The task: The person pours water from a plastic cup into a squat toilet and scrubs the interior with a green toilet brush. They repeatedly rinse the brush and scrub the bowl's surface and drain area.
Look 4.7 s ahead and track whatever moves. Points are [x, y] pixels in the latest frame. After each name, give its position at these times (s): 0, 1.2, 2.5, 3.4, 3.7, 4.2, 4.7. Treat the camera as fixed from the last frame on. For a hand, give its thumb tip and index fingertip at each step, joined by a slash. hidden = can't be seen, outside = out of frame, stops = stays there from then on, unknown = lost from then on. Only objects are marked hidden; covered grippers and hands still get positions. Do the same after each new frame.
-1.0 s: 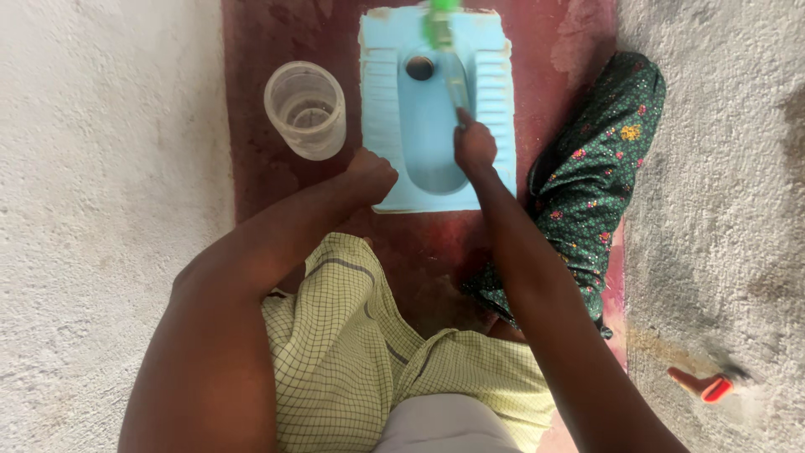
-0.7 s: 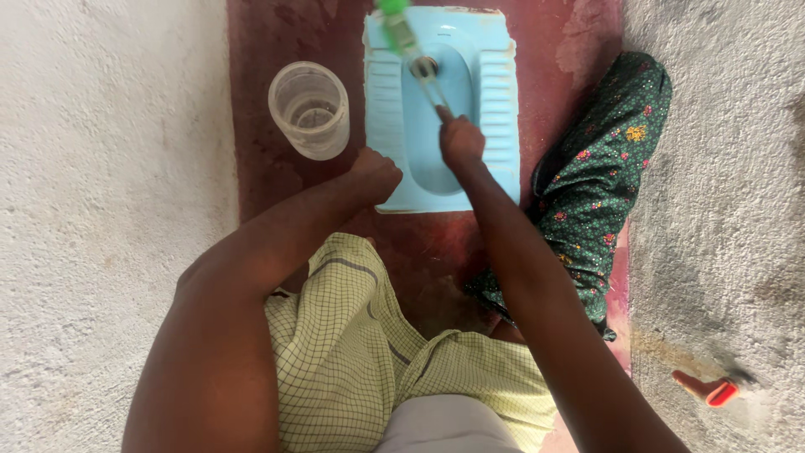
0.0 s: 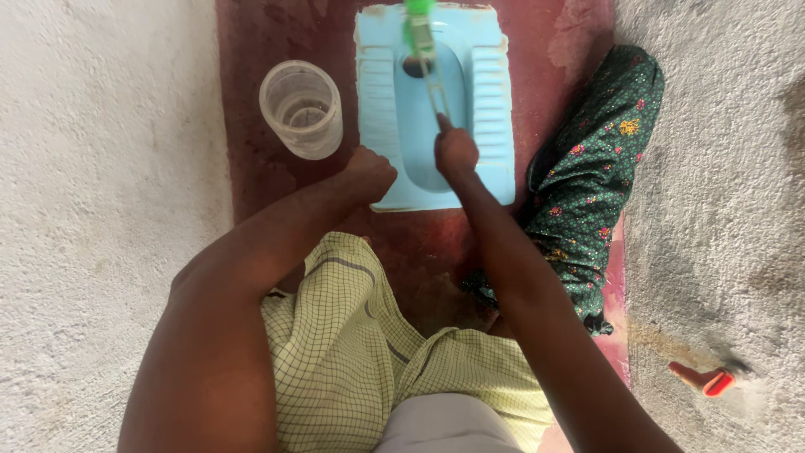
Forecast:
green toilet brush: [430, 72] [415, 94] [400, 98] [396, 113] [403, 117] [436, 167] [418, 139]
left hand: [375, 187]/[377, 186] [394, 156]/[417, 129] [393, 169]/[412, 142] [397, 147]/[394, 143] [429, 167]/[409, 153] [454, 209]/[443, 211] [423, 187]/[416, 171]
right hand: [440, 134]/[441, 116] [425, 161]/[424, 142] [411, 176]/[413, 163] [400, 198]/[409, 171] [417, 194]/[412, 181] [446, 230]/[443, 218] [453, 211]/[448, 200]

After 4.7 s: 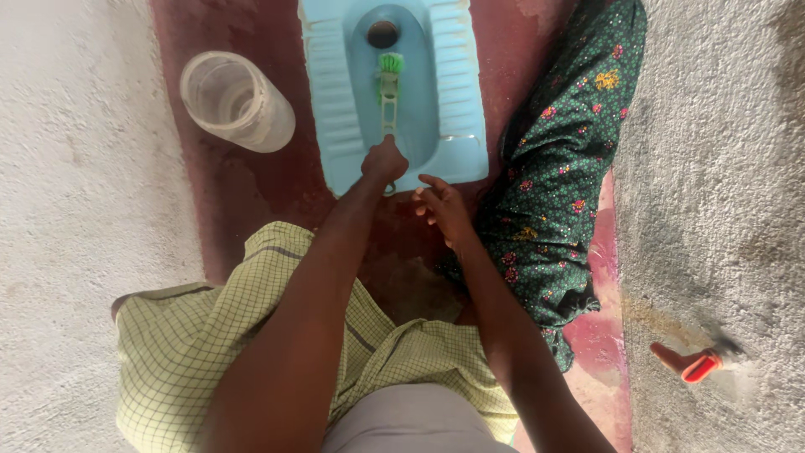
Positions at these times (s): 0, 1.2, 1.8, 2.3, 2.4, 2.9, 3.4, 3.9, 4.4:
green toilet brush: [389, 111] [361, 78] [381, 100] [397, 119] [398, 126] [392, 96] [399, 142] [423, 64] [441, 57]
left hand: [398, 162]/[391, 146] [367, 137]/[360, 111] [389, 153]/[383, 137] [414, 165]/[409, 181] [427, 184]/[417, 193] [416, 149]/[403, 148] [426, 206]/[415, 204] [452, 153]/[436, 146] [467, 142]/[444, 136]
right hand: [420, 188]/[419, 176] [424, 176]/[420, 163] [417, 176]/[415, 163] [404, 161]/[410, 145] [403, 167]/[407, 154] [394, 129]/[397, 134] [395, 194]/[406, 184] [418, 129]/[420, 105] [435, 113]/[437, 100]

